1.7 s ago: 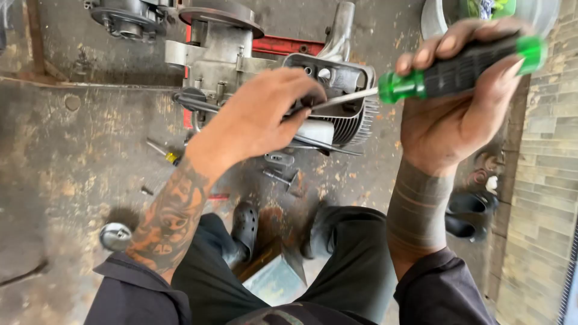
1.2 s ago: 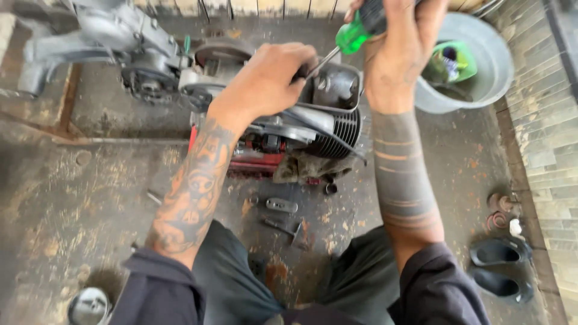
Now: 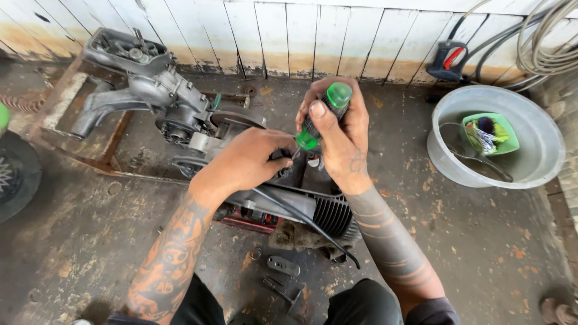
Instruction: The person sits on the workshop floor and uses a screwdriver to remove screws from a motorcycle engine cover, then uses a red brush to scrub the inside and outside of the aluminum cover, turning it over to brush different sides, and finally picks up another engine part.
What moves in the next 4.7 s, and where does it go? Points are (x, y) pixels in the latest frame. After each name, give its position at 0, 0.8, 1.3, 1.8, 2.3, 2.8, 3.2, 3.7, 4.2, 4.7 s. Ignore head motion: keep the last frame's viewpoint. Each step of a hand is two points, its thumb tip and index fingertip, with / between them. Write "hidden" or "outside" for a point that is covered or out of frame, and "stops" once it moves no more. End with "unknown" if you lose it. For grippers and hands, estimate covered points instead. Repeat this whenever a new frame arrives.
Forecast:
green and black screwdriver: (315, 129) (309, 139) (308, 141) (313, 136) (289, 141) (285, 156) (287, 165) (282, 155) (283, 153) (284, 145)
left hand: (289, 159)/(298, 147) (288, 168)/(294, 151) (295, 175)/(301, 146) (305, 176)/(299, 137) (302, 162)/(283, 149) (307, 168)/(295, 132) (308, 173)/(300, 140) (301, 159)/(291, 134) (298, 161)/(293, 137) (293, 163)/(300, 119)
right hand: (317, 105)/(316, 88) (281, 136)/(301, 117) (297, 121)/(299, 124) (290, 128)/(305, 141) (276, 132)/(304, 96) (284, 132)/(292, 120) (284, 137)/(294, 118) (283, 134)/(291, 102) (282, 129)/(294, 99) (292, 127)/(307, 79)

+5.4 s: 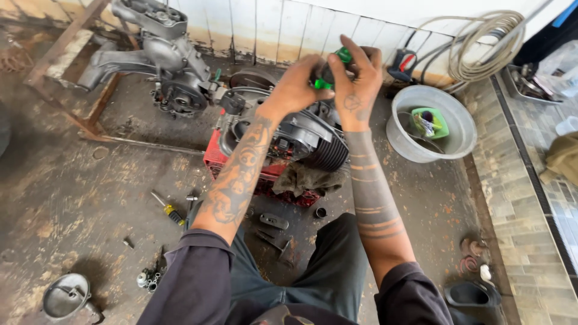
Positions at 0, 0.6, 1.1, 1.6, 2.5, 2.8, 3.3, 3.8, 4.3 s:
green and black screwdriver: (327, 76) (330, 79) (327, 80) (327, 83) (334, 79) (342, 85) (336, 78) (341, 76) (346, 81)
left hand: (330, 96)/(325, 73) (326, 96)/(323, 82) (327, 98)/(317, 82) (325, 100)/(320, 86) (328, 98)/(332, 79) (337, 106)/(326, 86) (319, 101)/(327, 86) (318, 102)/(319, 95) (299, 102)/(292, 100)
right hand: (331, 57)/(342, 36) (350, 67)/(347, 43) (330, 64)/(340, 46) (331, 64)/(341, 44) (349, 70)/(367, 43) (352, 69)/(364, 52) (346, 68)/(360, 43) (353, 66)/(361, 40) (353, 81)/(366, 41)

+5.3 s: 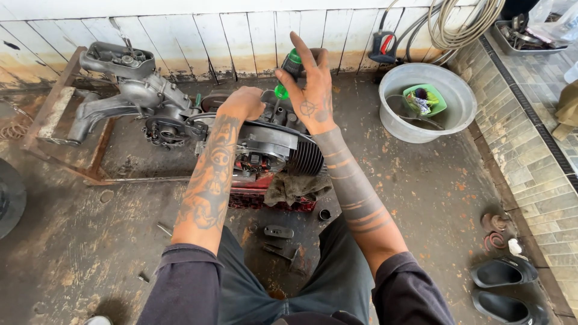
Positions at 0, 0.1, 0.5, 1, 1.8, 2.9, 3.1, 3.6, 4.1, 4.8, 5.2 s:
green and black screwdriver: (285, 81) (285, 79) (279, 81) (278, 85) (282, 84) (282, 81) (280, 74) (290, 38) (481, 49) (198, 220) (111, 300)
aluminum engine cover: (280, 110) (280, 110) (280, 110) (280, 110) (280, 110) (280, 110) (277, 107) (266, 93) (231, 128) outside outside
left hand: (258, 107)/(257, 109) (258, 106)/(256, 109) (257, 108)/(257, 110) (259, 108)/(256, 113) (261, 108)/(260, 110) (261, 103)/(261, 106) (259, 98)/(261, 96) (240, 79)/(241, 74) (218, 105)/(218, 92) (80, 286)/(66, 272) outside
right hand: (274, 71)/(292, 34) (288, 73)/(301, 30) (281, 69)/(289, 38) (287, 65)/(283, 45) (275, 69)/(291, 44) (271, 63)/(290, 37) (282, 58)/(290, 34) (315, 16)/outside (533, 29)/(489, 31) (166, 236)/(168, 226) (70, 319)/(78, 307)

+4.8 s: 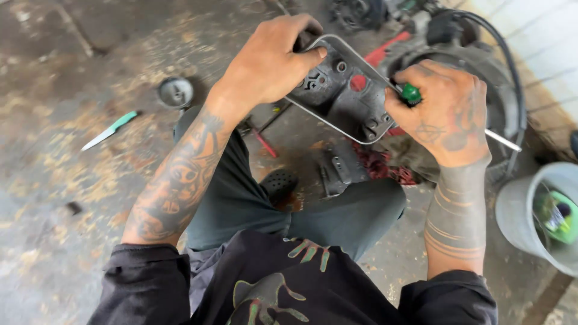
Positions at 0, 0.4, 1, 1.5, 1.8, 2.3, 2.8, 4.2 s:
green and black screwdriver: (433, 105) (290, 85) (297, 106) (238, 101) (270, 102) (277, 77) (281, 101) (299, 77)
aluminum engine cover: (341, 88) (217, 70) (219, 85) (207, 94) (238, 91) (197, 57) (203, 64) (208, 65)
left hand: (319, 53)/(316, 32) (168, 65)/(203, 48) (203, 92)/(226, 82) (193, 95)/(204, 98) (226, 75)/(232, 91) (182, 45)/(188, 54) (192, 54)/(189, 60) (189, 53)/(196, 59)
right hand: (392, 88)/(402, 83) (272, 68)/(281, 66) (253, 76)/(262, 66) (208, 104)/(202, 92) (249, 98)/(251, 97) (269, 81)/(270, 77) (277, 107)/(279, 106) (297, 82)/(295, 76)

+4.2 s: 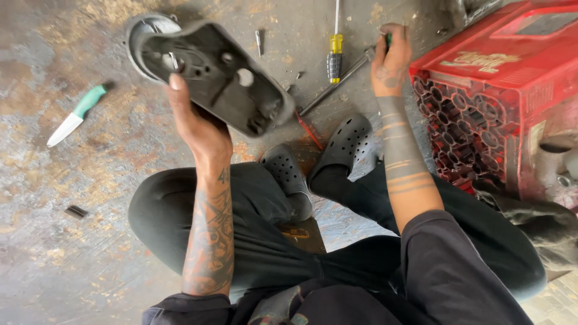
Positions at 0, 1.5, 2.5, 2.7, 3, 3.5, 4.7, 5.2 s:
green and black screwdriver: (388, 49) (373, 103) stops
aluminum engine cover: (221, 79) (315, 160) outside outside outside (212, 122) outside outside
red brush: (308, 129) (308, 129) (308, 129) (308, 129) (308, 129) (294, 118) outside outside
left hand: (179, 82)/(191, 53) (251, 135)/(300, 108) outside outside outside (176, 102)/(213, 116) unknown
right hand: (377, 42)/(377, 32) (294, 236)/(356, 188) (397, 268)/(382, 243) (321, 112)/(326, 106) (303, 100)/(308, 90) (304, 134)/(308, 127) outside (430, 281)/(435, 249)

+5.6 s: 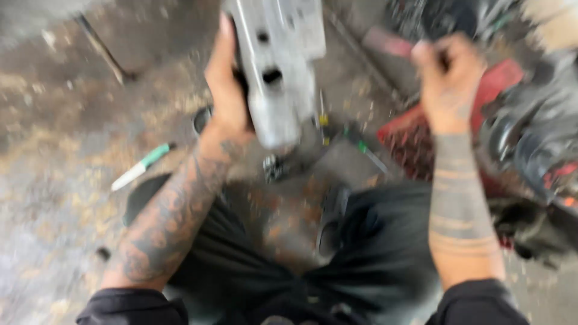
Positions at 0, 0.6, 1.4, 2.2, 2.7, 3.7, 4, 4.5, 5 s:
aluminum engine cover: (278, 54) (270, 128) (399, 156) (460, 189) (269, 65) (249, 28) (242, 28) (228, 26) (234, 39)
red brush: (405, 48) (309, 113) (418, 161) (419, 211) (318, 116) (356, 97) (390, 73) (329, 97) (325, 83)
left hand: (221, 27)/(268, 16) (228, 103)/(258, 97) (403, 125)/(423, 128) (463, 154)/(471, 152) (208, 24)/(265, 33) outside (175, 5)/outside (160, 19)/outside (176, 35)/(221, 19)
right hand: (421, 50)/(431, 61) (326, 116)/(329, 124) (486, 180)/(479, 179) (471, 218)/(470, 223) (345, 104)/(351, 107) (374, 88)/(377, 87) (403, 74)/(388, 81) (346, 97)/(339, 99) (342, 96)/(346, 98)

